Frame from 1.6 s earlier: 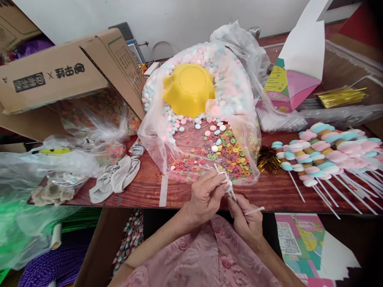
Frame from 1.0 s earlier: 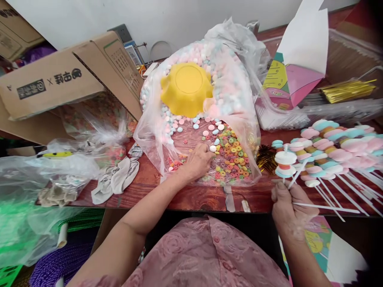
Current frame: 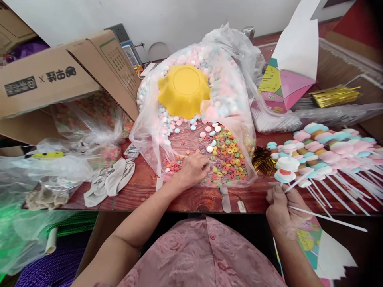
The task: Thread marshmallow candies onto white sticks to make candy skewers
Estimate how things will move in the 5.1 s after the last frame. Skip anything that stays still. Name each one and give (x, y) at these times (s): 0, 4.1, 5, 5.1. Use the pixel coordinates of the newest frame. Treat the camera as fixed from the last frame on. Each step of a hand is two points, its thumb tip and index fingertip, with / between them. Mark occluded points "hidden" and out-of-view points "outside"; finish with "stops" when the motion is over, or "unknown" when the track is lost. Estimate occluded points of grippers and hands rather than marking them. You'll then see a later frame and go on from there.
marshmallow skewer with red candy ring: (285, 175) (275, 189) (214, 188) (214, 189)
white skewer stick: (298, 181) (287, 196) (218, 196) (215, 195)
white skewer stick: (328, 218) (293, 226) (230, 222) (230, 224)
white marshmallow: (288, 164) (273, 182) (212, 184) (212, 185)
pale pink marshmallow: (202, 135) (195, 141) (195, 169) (195, 170)
left hand: (210, 165)/(211, 168) (199, 141)/(200, 130) (198, 175)/(196, 166) (199, 176)/(196, 167)
right hand: (275, 187)/(269, 187) (257, 198)/(256, 194) (228, 205)/(219, 198) (228, 206)/(219, 199)

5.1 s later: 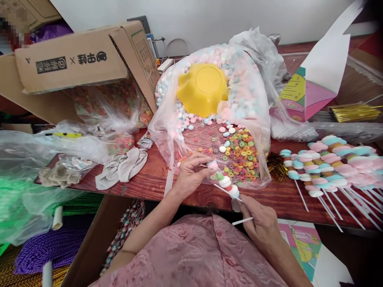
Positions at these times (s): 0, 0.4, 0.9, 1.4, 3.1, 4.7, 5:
marshmallow skewer with red candy ring: (228, 186) (226, 186) (227, 183) (222, 180) (314, 186) stops
white skewer stick: (227, 192) hidden hidden hidden (316, 196) (298, 194) (272, 188)
white skewer stick: (242, 221) (241, 215) (246, 206) (237, 205) (346, 222) (309, 220) (286, 216)
white marshmallow: (225, 182) (222, 181) (221, 177) (219, 174) hidden hidden hidden
pink and blue marshmallow: hidden hidden hidden hidden hidden (232, 129) (224, 145)
left hand: (218, 170)/(215, 162) (216, 171)/(219, 169) (211, 168)/(216, 167) (212, 162)/(211, 151) (224, 157)/(223, 164) (224, 135)/(228, 135) (228, 146)/(228, 141)
right hand: (241, 204)/(232, 196) (237, 203)/(229, 202) (237, 197)/(230, 197) (232, 194)/(226, 195) (298, 194)/(283, 186) (278, 194)/(268, 192) (265, 196)/(255, 188)

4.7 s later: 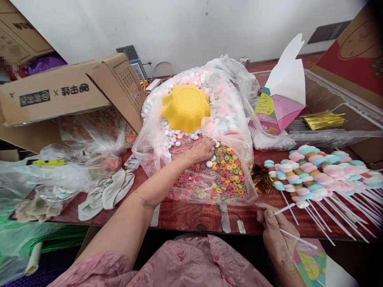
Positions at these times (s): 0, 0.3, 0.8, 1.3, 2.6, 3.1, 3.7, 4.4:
white skewer stick: (284, 210) (256, 206) (218, 209) (207, 209) hidden (247, 198) (224, 196) (237, 194)
white skewer stick: (297, 238) (272, 238) (222, 215) (238, 248) hidden (267, 230) (226, 212) (248, 214)
pink and blue marshmallow: (217, 144) (205, 165) (193, 190) (191, 187) hidden (248, 200) (224, 197) (238, 196)
left hand: (210, 151)/(214, 150) (208, 167)/(209, 160) (199, 201)/(194, 183) (194, 192)/(194, 185) (221, 186)/(224, 175) (207, 166)/(210, 168) (208, 182)/(212, 180) (213, 174)/(219, 174)
right hand: (264, 211)/(257, 208) (249, 217)/(241, 206) (221, 215)/(210, 201) (214, 228)/(205, 212) unknown

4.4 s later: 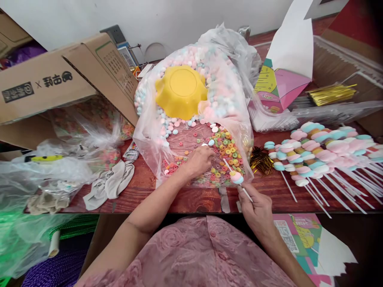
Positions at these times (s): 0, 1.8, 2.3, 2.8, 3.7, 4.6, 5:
white skewer stick: (236, 177) (238, 177) (238, 179) (237, 179) (219, 186) (214, 187) (219, 182)
white skewer stick: (247, 195) (256, 201) (255, 205) (254, 204) (229, 209) (222, 208) (245, 195)
pink and blue marshmallow: (237, 179) (240, 179) (240, 181) (239, 180) (222, 189) (216, 188) (220, 183)
blue and white marshmallow: (211, 143) hidden (210, 144) (212, 149) (199, 167) (201, 169) (209, 171)
right hand: (242, 191)/(235, 187) (240, 190)/(235, 183) (239, 191)/(235, 183) (240, 190)/(235, 184) (232, 199)/(221, 193) (224, 200)/(213, 198) (222, 193)/(216, 195)

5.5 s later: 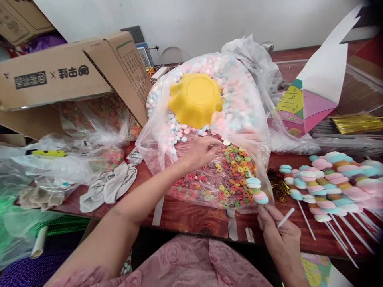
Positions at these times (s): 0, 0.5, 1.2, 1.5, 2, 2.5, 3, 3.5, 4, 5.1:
white skewer stick: (259, 196) (253, 201) (252, 201) (254, 201) (253, 201) (230, 204) (230, 206) (226, 206) (222, 207) (237, 199)
white skewer stick: (285, 218) (279, 233) (276, 231) (278, 232) (275, 233) (242, 235) (239, 237) (233, 238) (227, 239) (257, 229)
pink and blue marshmallow: (260, 198) (254, 204) (253, 203) (255, 204) (255, 204) (233, 207) (233, 209) (229, 211) (224, 211) (239, 202)
blue and white marshmallow: (254, 184) (247, 189) (247, 189) (249, 189) (247, 189) (221, 192) (221, 194) (218, 195) (215, 195) (230, 189)
pink and white marshmallow: (226, 143) (222, 135) (199, 153) (204, 153) (204, 154) (208, 178) (209, 180) (212, 186) (210, 187) (202, 182)
right hand: (254, 210)/(251, 206) (252, 213)/(247, 207) (251, 214)/(248, 205) (252, 214)/(247, 207) (252, 215)/(247, 206) (240, 220)/(231, 220) (238, 223)/(229, 214) (240, 226)/(228, 217) (231, 226)/(219, 223) (242, 216)/(237, 209)

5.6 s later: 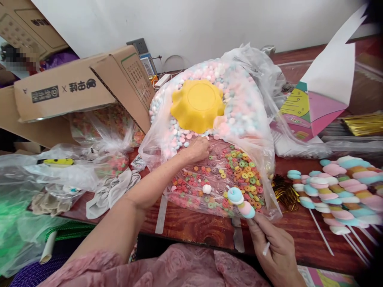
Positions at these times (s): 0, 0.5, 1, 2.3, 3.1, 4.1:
white skewer stick: (244, 206) (242, 209) (238, 214) (241, 227) (234, 217) (227, 217)
white skewer stick: (266, 248) (260, 249) (253, 251) (256, 261) (243, 245) (232, 244)
pink and blue marshmallow: (247, 210) (245, 212) (241, 218) (243, 230) (237, 221) (229, 220)
blue and white marshmallow: (235, 196) (233, 198) (228, 201) (237, 217) (227, 209) (221, 208)
pink and white marshmallow: (206, 189) (206, 189) (206, 189) (206, 189) (210, 193) (214, 196)
left hand: (207, 149)/(207, 153) (208, 156)/(214, 158) (221, 198)/(217, 183) (239, 224)/(234, 213) (213, 197)/(210, 185) (212, 207)/(217, 200)
right hand: (250, 224)/(245, 215) (251, 226)/(244, 218) (248, 233)/(237, 224) (246, 242)/(236, 232) (243, 234)/(234, 228) (237, 231)/(225, 224)

